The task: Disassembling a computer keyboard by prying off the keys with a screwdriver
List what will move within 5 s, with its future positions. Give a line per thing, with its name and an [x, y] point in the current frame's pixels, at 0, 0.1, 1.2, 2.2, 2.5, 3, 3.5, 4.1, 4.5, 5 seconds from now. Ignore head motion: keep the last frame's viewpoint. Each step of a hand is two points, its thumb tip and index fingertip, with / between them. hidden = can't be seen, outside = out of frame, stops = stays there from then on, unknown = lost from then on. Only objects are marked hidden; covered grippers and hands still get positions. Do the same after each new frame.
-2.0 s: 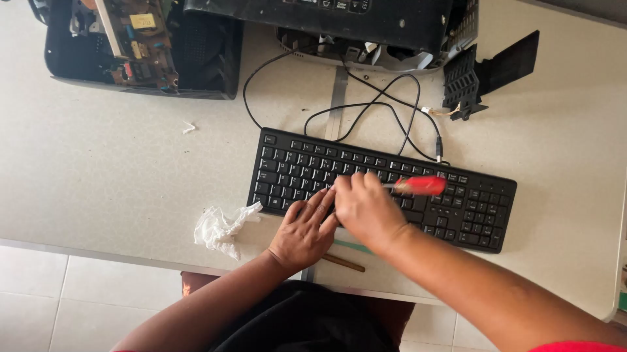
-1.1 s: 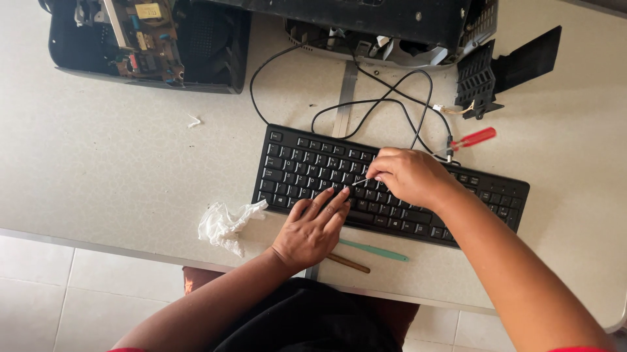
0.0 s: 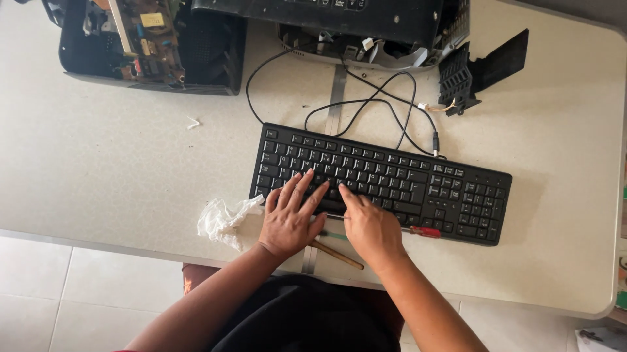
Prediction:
red-handled screwdriver: [411, 230] [412, 229] [431, 233] [429, 211] [424, 201] [441, 239] [390, 199] [415, 255] [423, 271] [422, 264]
left hand: [326, 213]/[327, 184] [328, 212]/[330, 182] [325, 213]/[329, 184] [325, 212]/[336, 194] [324, 212]/[335, 196] [325, 212]/[336, 194] [324, 211]/[331, 199] [324, 212]/[339, 196] [325, 213]/[338, 191] [335, 201]/[345, 186]
right hand: [351, 213]/[341, 189] [348, 214]/[341, 186] [361, 202]/[373, 181] [355, 198]/[359, 198] [357, 194]/[359, 194] [366, 200]/[364, 199] [344, 193]/[345, 196] [353, 200]/[359, 197] [365, 210]/[367, 209] [369, 209]/[369, 207]

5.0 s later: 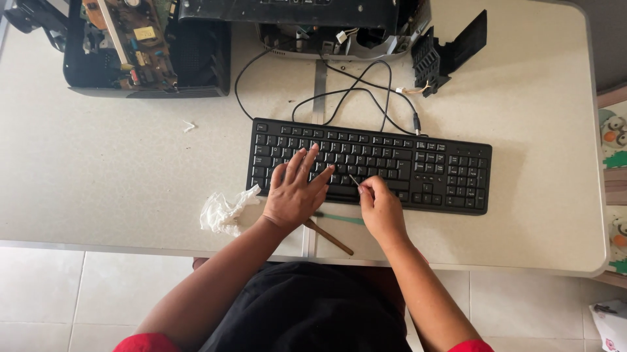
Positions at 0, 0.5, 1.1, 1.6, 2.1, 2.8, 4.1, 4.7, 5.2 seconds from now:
red-handled screwdriver: [414, 235] [412, 229] [409, 231] [423, 207] [400, 234] [409, 231] [416, 161] [414, 141] [412, 154]
left hand: [326, 184]/[333, 168] [325, 184]/[332, 168] [326, 183]/[333, 169] [326, 180]/[326, 159] [326, 181]/[327, 161] [322, 179]/[316, 167] [326, 198]/[319, 188] stops
right hand: [360, 190]/[360, 189] [349, 187]/[341, 169] [348, 188]/[344, 169] [351, 182]/[353, 185] [347, 187]/[348, 183] [358, 192]/[352, 185] [355, 168]/[358, 176] [351, 165]/[350, 166] [348, 167]/[354, 175]

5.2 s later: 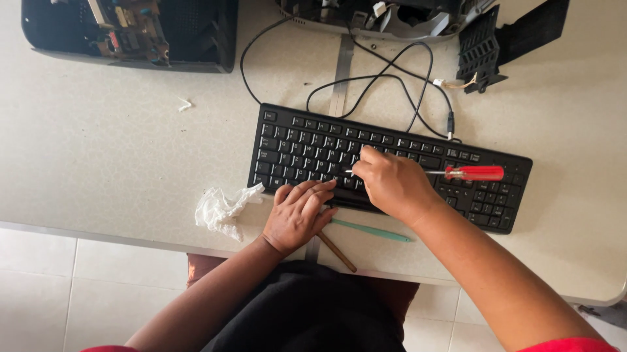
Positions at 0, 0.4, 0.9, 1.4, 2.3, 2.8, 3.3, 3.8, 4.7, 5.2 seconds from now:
red-handled screwdriver: [445, 173] [446, 186] [437, 180] [434, 179] outside [436, 265] [433, 257] stops
black keycap: hidden hidden hidden hidden [327, 251] [309, 237] [318, 225] [325, 214] [314, 200] [327, 213]
green toothbrush: [370, 230] [370, 230] [370, 230] [370, 230] [370, 230] [370, 230] [347, 235] [344, 264] [333, 267] [351, 252]
left hand: [337, 209]/[332, 195] [337, 210]/[332, 195] [337, 210]/[331, 195] [336, 210]/[330, 196] [324, 267]/[326, 239] [305, 246]/[308, 226] [312, 235]/[324, 205] [321, 226]/[332, 198] [311, 208]/[317, 187] [342, 219]/[332, 205]
right hand: [364, 171]/[370, 182] [368, 177]/[372, 186] [360, 174]/[365, 184] [359, 171]/[364, 183] [376, 279]/[361, 266] [379, 229]/[369, 222] [358, 234]/[359, 229] [363, 271]/[358, 256] [355, 266]/[344, 258] [363, 239]/[359, 227]

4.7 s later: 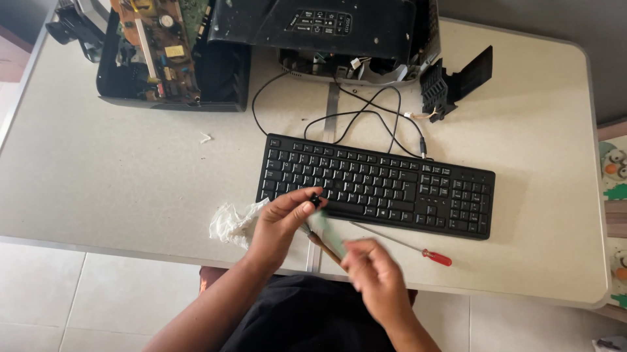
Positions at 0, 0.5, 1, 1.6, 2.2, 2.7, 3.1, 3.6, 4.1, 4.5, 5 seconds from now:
black keycap: [315, 200] [327, 212] [340, 207] [339, 198] [338, 183] stops
green toothbrush: [333, 240] [347, 236] [355, 218] stops
left hand: [314, 206]/[318, 191] [339, 217]/[330, 205] [341, 214]/[342, 197] [331, 202]/[333, 193] [328, 194]/[336, 185] stops
right hand: [353, 258]/[343, 252] [359, 241]/[355, 231] [340, 214]/[348, 202] [338, 204]/[342, 190] [343, 191]/[341, 180] [345, 190]/[342, 180] [351, 194]/[344, 183] [349, 198]/[341, 186] [353, 197]/[343, 183] [349, 196]/[342, 182] [344, 192]/[344, 180]

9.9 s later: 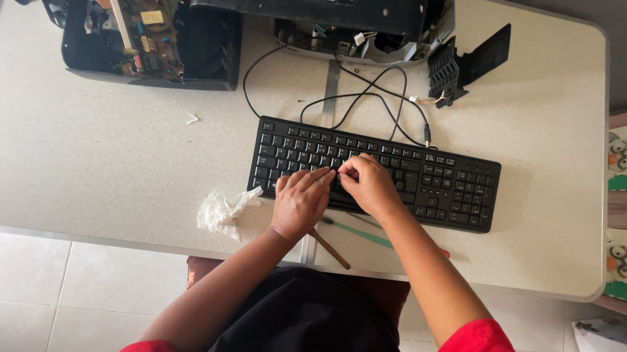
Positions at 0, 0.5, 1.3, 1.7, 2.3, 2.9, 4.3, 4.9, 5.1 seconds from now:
left hand: [327, 186]/[335, 173] [330, 171]/[332, 168] [330, 181]/[330, 181] [330, 180]/[331, 179] [332, 179]/[331, 175] [334, 179]/[332, 174] [338, 182]/[337, 171] [335, 185]/[341, 158] [330, 183]/[339, 154]
right hand: [340, 177]/[342, 173] [336, 180]/[337, 161] [339, 180]/[337, 168] [337, 179]/[339, 166] [338, 179]/[340, 167] [338, 181]/[339, 168] [342, 177]/[344, 178] [343, 189]/[342, 176] [338, 187]/[339, 174]

